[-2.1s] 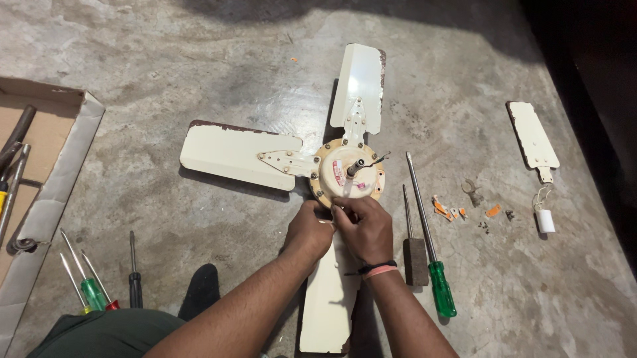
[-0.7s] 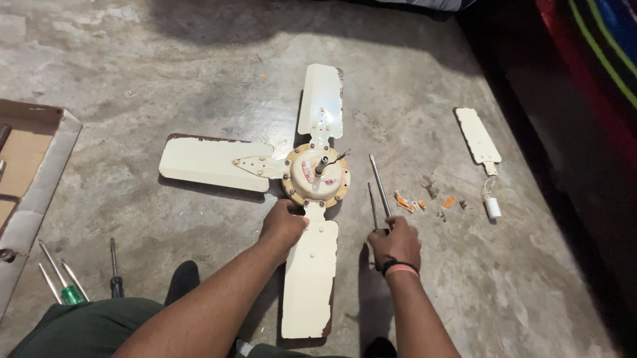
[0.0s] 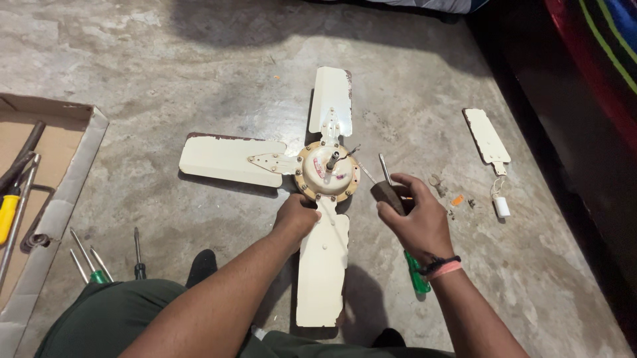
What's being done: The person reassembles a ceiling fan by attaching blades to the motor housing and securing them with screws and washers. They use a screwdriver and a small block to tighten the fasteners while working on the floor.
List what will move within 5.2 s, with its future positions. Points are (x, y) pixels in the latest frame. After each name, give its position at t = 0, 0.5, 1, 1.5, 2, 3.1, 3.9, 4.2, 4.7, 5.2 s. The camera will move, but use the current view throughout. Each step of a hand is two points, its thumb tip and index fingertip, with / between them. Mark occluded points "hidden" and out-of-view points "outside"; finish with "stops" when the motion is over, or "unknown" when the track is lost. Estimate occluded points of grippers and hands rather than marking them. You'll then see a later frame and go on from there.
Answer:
screwdriver with brown block handle: (379, 188) (399, 179) (355, 178) (351, 179) (351, 178) (343, 174) (346, 176) (350, 173) (353, 182) (406, 192)
right hand: (380, 206)/(394, 178) (408, 183)/(429, 161) (357, 194)/(376, 160) (354, 196)/(371, 162) (354, 195)/(371, 160) (353, 180)/(362, 138) (348, 174)/(356, 141) (361, 163)/(369, 127) (373, 167)/(370, 144) (418, 200)/(424, 196)

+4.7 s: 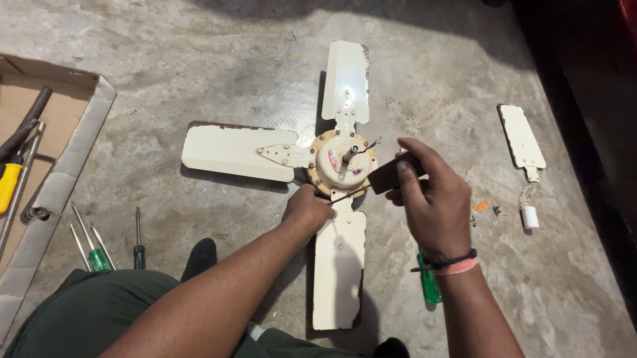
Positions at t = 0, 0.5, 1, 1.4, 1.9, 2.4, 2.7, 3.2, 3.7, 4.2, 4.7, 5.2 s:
cream three-blade ceiling fan: (342, 164) (349, 164) (340, 157) (345, 151) (354, 138) stops
screwdriver with brown block handle: (379, 181) (432, 194) (407, 179) stops
small screw with washer: (335, 192) (335, 192) (335, 192) (335, 192) (335, 192) (348, 192) (356, 192) (369, 193) (436, 216) (433, 203) (433, 209) (419, 211)
left hand: (334, 215)/(323, 199) (333, 219)/(314, 196) (324, 219)/(323, 215) (295, 196)/(296, 196) (325, 208)/(320, 192) (327, 200)/(320, 203) (320, 206)/(323, 206) (358, 193)/(358, 184) (413, 215)/(413, 199) (410, 206)/(409, 191) (419, 210)/(416, 184) (410, 218)/(415, 199)
right hand: (403, 166)/(401, 139) (445, 204)/(452, 199) (336, 241)/(369, 193) (353, 236)/(374, 189) (365, 215)/(387, 176) (337, 212)/(333, 194) (338, 213)/(335, 210) (375, 192)/(369, 179) (435, 223)/(432, 208) (425, 216)/(429, 203) (425, 219)/(425, 209) (418, 221)/(418, 212)

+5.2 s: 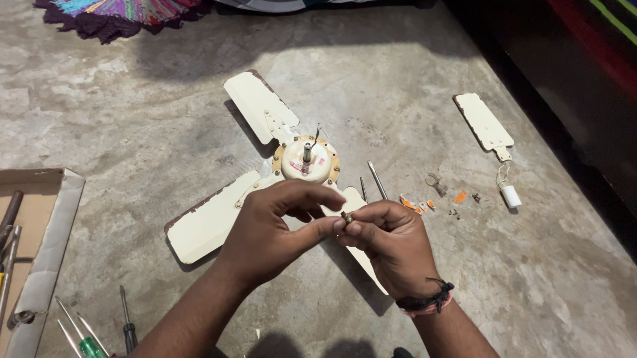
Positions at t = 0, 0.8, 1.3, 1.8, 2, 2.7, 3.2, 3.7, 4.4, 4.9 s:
cream three-blade ceiling fan: (306, 163) (306, 163) (306, 163) (306, 163) (304, 165) (303, 168) (300, 177) (303, 177) stops
small screw with washer: (346, 217) (335, 224) (359, 195) (354, 196) (356, 198) (346, 202) (322, 208) (321, 213) (300, 204) hidden
left hand: (335, 226)/(337, 208) (332, 231)/(332, 216) (328, 219)/(303, 203) (330, 233)/(330, 229) (336, 230)/(336, 230) (310, 229)/(311, 228) (297, 244)/(297, 240) (305, 222)/(275, 201) (293, 205)/(295, 205) (296, 204)/(297, 204)
right hand: (356, 225)/(355, 217) (347, 224)/(343, 219) (369, 199)/(364, 191) (367, 202)/(360, 193) (368, 201)/(362, 192) (357, 203)/(350, 198) (330, 208)/(326, 204) (328, 213)/(325, 211) (307, 206)/(303, 197) (300, 213)/(296, 206)

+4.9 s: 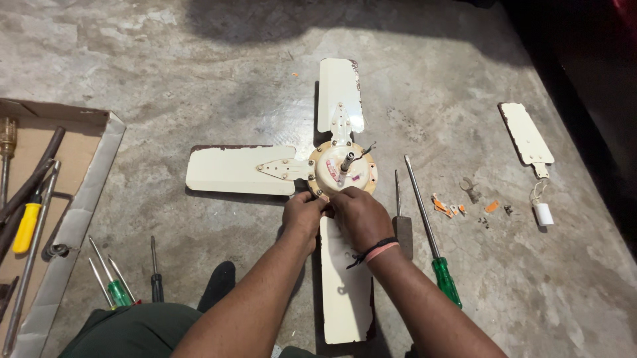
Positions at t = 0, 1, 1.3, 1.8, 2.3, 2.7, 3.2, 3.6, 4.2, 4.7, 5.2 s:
right hand: (334, 208)/(330, 200) (336, 204)/(342, 204) (335, 203)/(343, 205) (340, 210)/(341, 200) (333, 207)/(340, 204) (334, 206)/(340, 205) (333, 207)/(335, 203) (333, 203)/(337, 204) (356, 226)/(367, 229) (353, 221)/(370, 208) (338, 202)/(341, 202)

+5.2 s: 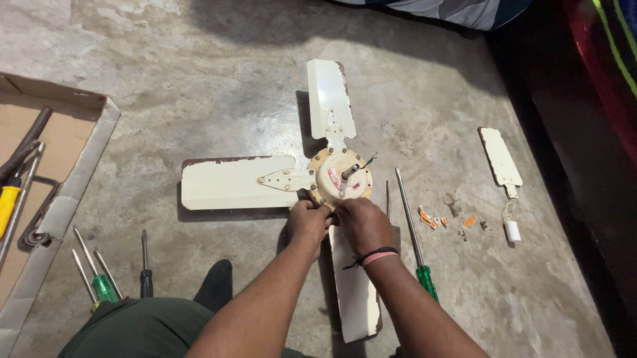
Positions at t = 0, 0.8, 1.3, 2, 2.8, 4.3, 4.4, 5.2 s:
screwdriver with brown block handle: (394, 230) (394, 230) (394, 230) (394, 230) (393, 225) (371, 242) (366, 235) (358, 214)
left hand: (329, 208)/(324, 207) (329, 209)/(323, 208) (330, 208)/(322, 208) (327, 210)/(321, 208) (328, 208)/(320, 206) (338, 228)/(305, 197) stops
right hand: (340, 210)/(341, 210) (339, 208)/(345, 212) (337, 211)/(342, 212) (340, 215)/(339, 207) (387, 238)/(403, 231) (382, 261)/(377, 226) (379, 254)/(372, 236) (362, 224)/(376, 211)

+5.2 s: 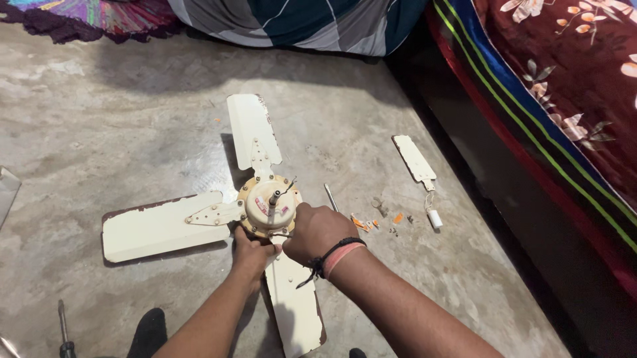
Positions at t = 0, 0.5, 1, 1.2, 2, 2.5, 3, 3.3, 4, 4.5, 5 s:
screwdriver with brown block handle: (286, 232) (280, 228) (289, 229) (293, 230) (295, 210) (285, 229) (276, 239) (293, 232) (282, 238) (284, 226) (284, 221)
right hand: (293, 241)/(306, 226) (299, 242)/(295, 239) (282, 226)/(298, 219) (294, 242)/(297, 216) (296, 212)/(299, 194) (306, 230)/(300, 223) (278, 238)/(304, 251) (292, 225)/(309, 219) (285, 232)/(289, 236) (303, 228)/(288, 220) (285, 213)/(292, 224)

